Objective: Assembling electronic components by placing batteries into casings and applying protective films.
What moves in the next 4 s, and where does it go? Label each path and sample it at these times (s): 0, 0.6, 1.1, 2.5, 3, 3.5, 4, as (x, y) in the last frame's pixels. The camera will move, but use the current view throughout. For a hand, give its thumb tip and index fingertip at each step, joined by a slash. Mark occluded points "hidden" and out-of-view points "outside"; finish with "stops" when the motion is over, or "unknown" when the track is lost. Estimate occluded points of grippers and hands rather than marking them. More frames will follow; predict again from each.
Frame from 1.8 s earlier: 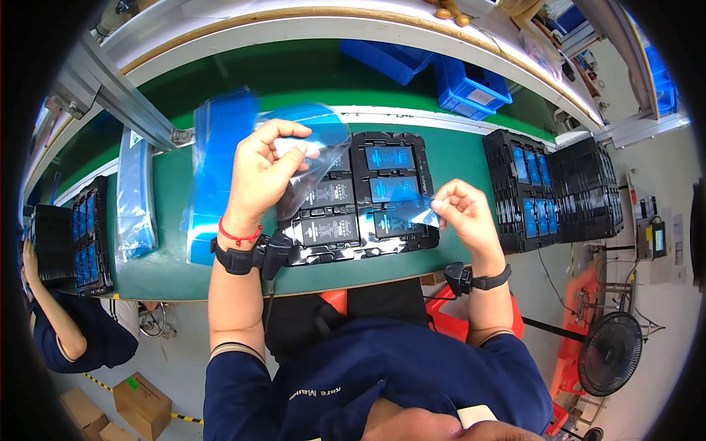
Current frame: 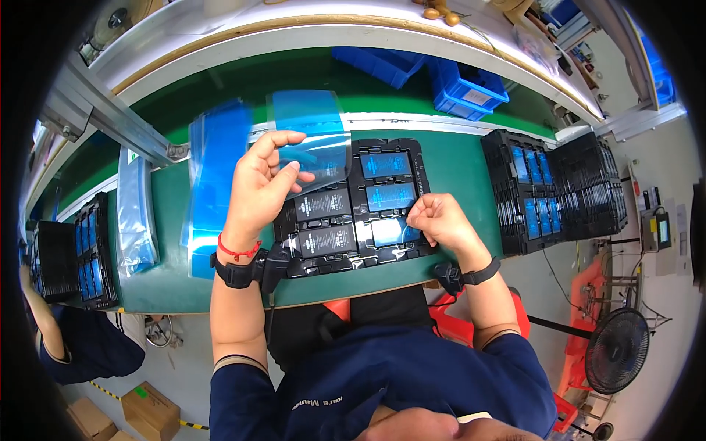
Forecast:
clear backing sheet with blue films: (311, 138) (347, 177) (340, 185) (220, 139) (220, 133) (225, 131) (234, 132)
blue protective film piece: hidden hidden (354, 175) (322, 166) (322, 168) (322, 169) (313, 170)
left hand: (294, 165)/(299, 136) (331, 174)/(338, 160) (323, 185)/(317, 177) (204, 151)/(205, 138) (207, 152)/(208, 139) (212, 153)/(212, 139) (223, 156)/(223, 142)
right hand: (409, 219)/(412, 221) (377, 177)/(387, 150) (391, 170)/(399, 172) (335, 158)/(341, 160) (336, 159)/(342, 161) (335, 163)/(342, 163) (330, 166)/(335, 162)

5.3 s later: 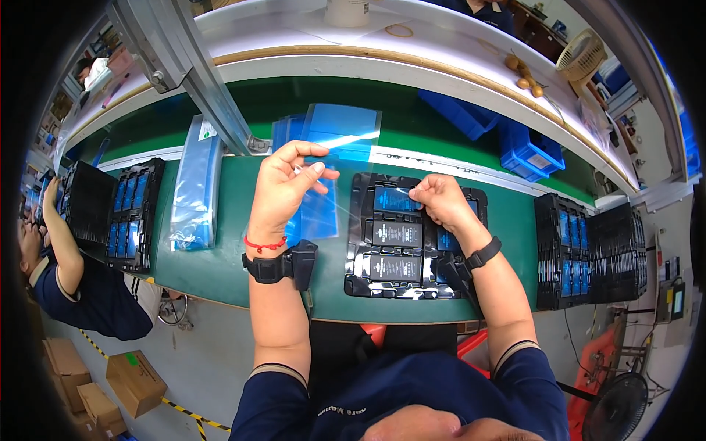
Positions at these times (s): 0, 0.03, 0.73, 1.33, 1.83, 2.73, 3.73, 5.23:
clear backing sheet with blue films: (340, 147) (340, 147) (352, 152) (383, 215) (339, 175) (334, 164) (387, 210) (373, 220)
blue protective film piece: hidden hidden hidden (398, 199) (432, 196) (397, 231) stops
blue protective film piece: hidden hidden hidden hidden hidden hidden (397, 199) (423, 209)
left hand: (324, 166)/(326, 152) (324, 166)/(325, 153) (333, 171)/(336, 157) (380, 197)/(377, 197) (310, 153)/(327, 157) (318, 166)/(320, 146) (403, 212)/(408, 171) (385, 214)/(402, 200)
right hand: (409, 193)/(416, 196) (409, 193)/(416, 196) (408, 192)/(427, 170) (415, 209)/(421, 200) (448, 202)/(450, 206) (410, 227)/(417, 229) (408, 221)/(412, 210) (447, 210)/(451, 211)

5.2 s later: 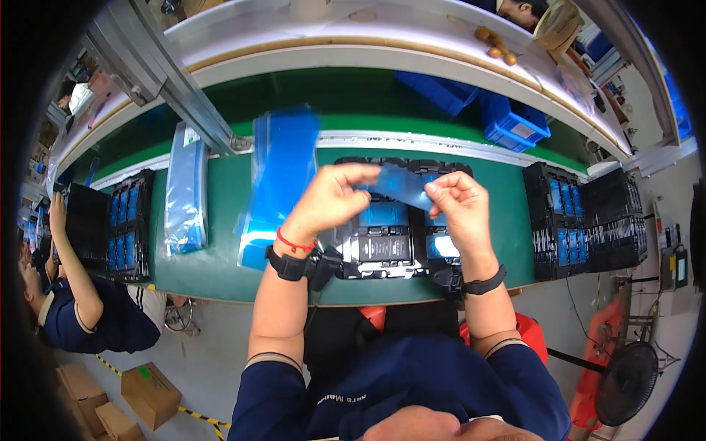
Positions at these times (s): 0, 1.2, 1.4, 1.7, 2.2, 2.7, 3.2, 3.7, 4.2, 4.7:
black plastic battery tray: (413, 220) (413, 220) (413, 220) (413, 220) (409, 220) (433, 213) (571, 231) (564, 232) (565, 233) (563, 228)
clear backing sheet with blue films: (355, 204) (329, 204) (329, 204) (325, 207) (322, 216) (313, 214) (315, 215) (310, 217) stops
blue protective film piece: (443, 246) (443, 246) (443, 246) (443, 246) (449, 251) (474, 257) (569, 258) (562, 258) (560, 259) (555, 253)
blue protective film piece: (378, 183) (378, 183) (378, 183) (378, 183) (375, 183) (391, 172) (578, 207) (579, 212) (577, 213) (573, 206)
blue protective film piece: (384, 215) (384, 215) (384, 215) (384, 215) (377, 214) (389, 205) (566, 207) (568, 211) (567, 212) (563, 204)
blue protective film piece: (403, 187) (383, 249) (382, 249) (378, 250) (375, 246) (377, 239) (550, 205) (553, 209) (551, 209) (547, 201)
left hand: (366, 197)/(383, 181) (325, 165)/(334, 156) (326, 167)/(335, 157) (324, 173)/(332, 162) (338, 191)/(331, 184) (334, 176)/(324, 182) (331, 181)/(318, 182) stops
right hand: (429, 186)/(433, 187) (399, 240)/(405, 244) (399, 242)/(405, 245) (406, 243)/(416, 214) (465, 215)/(468, 211) (485, 218)/(484, 204) (583, 272)/(585, 267) (572, 273)/(574, 271) (573, 274)/(577, 272) (567, 266)/(573, 265)

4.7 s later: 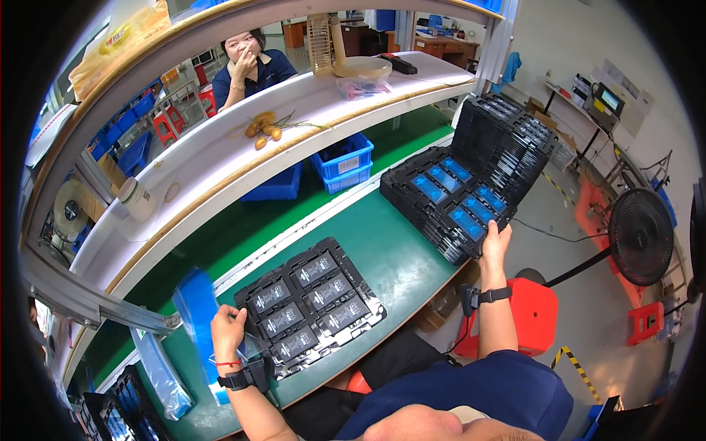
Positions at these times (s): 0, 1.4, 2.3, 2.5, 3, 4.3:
clear backing sheet with blue films: (248, 344) (425, 335) hidden hidden hidden hidden
clear backing sheet with blue films: (201, 322) (201, 322) (201, 322) (201, 322) (210, 335) (232, 299)
left hand: (243, 312)/(236, 317) (287, 343)/(263, 330) (227, 378)/(200, 374) (230, 374)/(205, 373) (230, 368)/(209, 369) (248, 310)/(232, 301)
right hand: (491, 221)/(497, 214) (442, 325)/(437, 328) (437, 293)/(440, 299) (394, 277)/(398, 278) (354, 312)/(351, 298) (291, 310)/(274, 293)

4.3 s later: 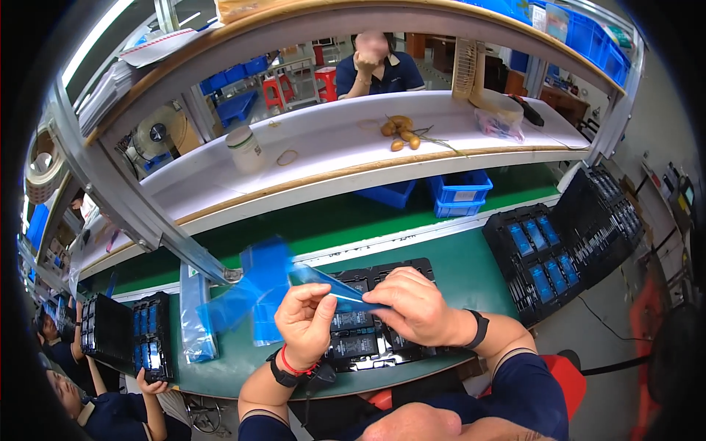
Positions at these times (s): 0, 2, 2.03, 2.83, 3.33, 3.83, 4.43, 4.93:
clear backing sheet with blue films: (329, 287) (286, 251) (286, 251) (308, 257) (365, 299) (290, 272) (296, 268) (300, 264)
blue protective film piece: (349, 294) (401, 282) stops
blue protective film piece: hidden hidden hidden hidden (366, 299) (406, 289) (403, 307) (403, 308)
left hand: (334, 301)/(322, 287) (273, 264)/(263, 241) (273, 265)/(263, 241) (309, 272)/(302, 245) (359, 304)/(357, 265) (340, 289)/(322, 283) unknown
right hand: (376, 316)/(370, 295) (414, 274)/(419, 276) (414, 274)/(420, 276) (415, 275)/(424, 252) (392, 301)/(394, 291) (433, 290)/(436, 289) (422, 299)/(430, 304) (421, 301)/(428, 305)

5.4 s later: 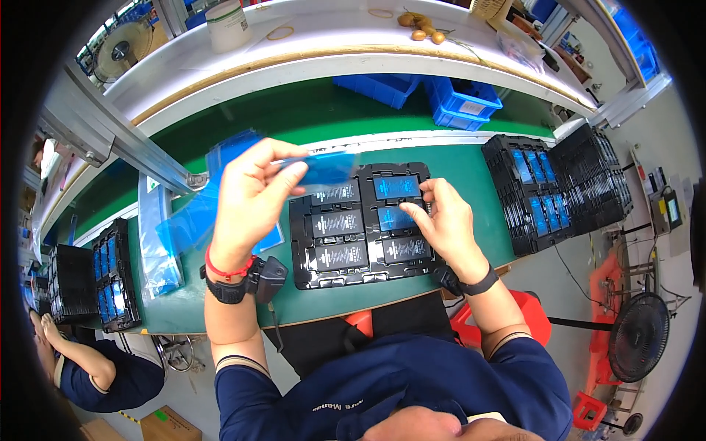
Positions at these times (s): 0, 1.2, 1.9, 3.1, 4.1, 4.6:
clear backing sheet with blue films: (320, 169) (290, 147) (292, 148) (342, 200) (167, 146) (173, 148)
blue protective film piece: hidden hidden hidden (353, 185) (338, 187) (337, 189)
left hand: (304, 168)/(307, 154) (270, 150)/(270, 130) (273, 152)/(274, 133) (333, 197)/(328, 193) (154, 160)/(156, 137) (161, 158)/(163, 135)
right hand: (407, 209)/(426, 194) (423, 243)/(431, 247) (420, 242)/(428, 247) (369, 195)/(372, 181) (349, 178)/(357, 181) (348, 182)/(355, 183)

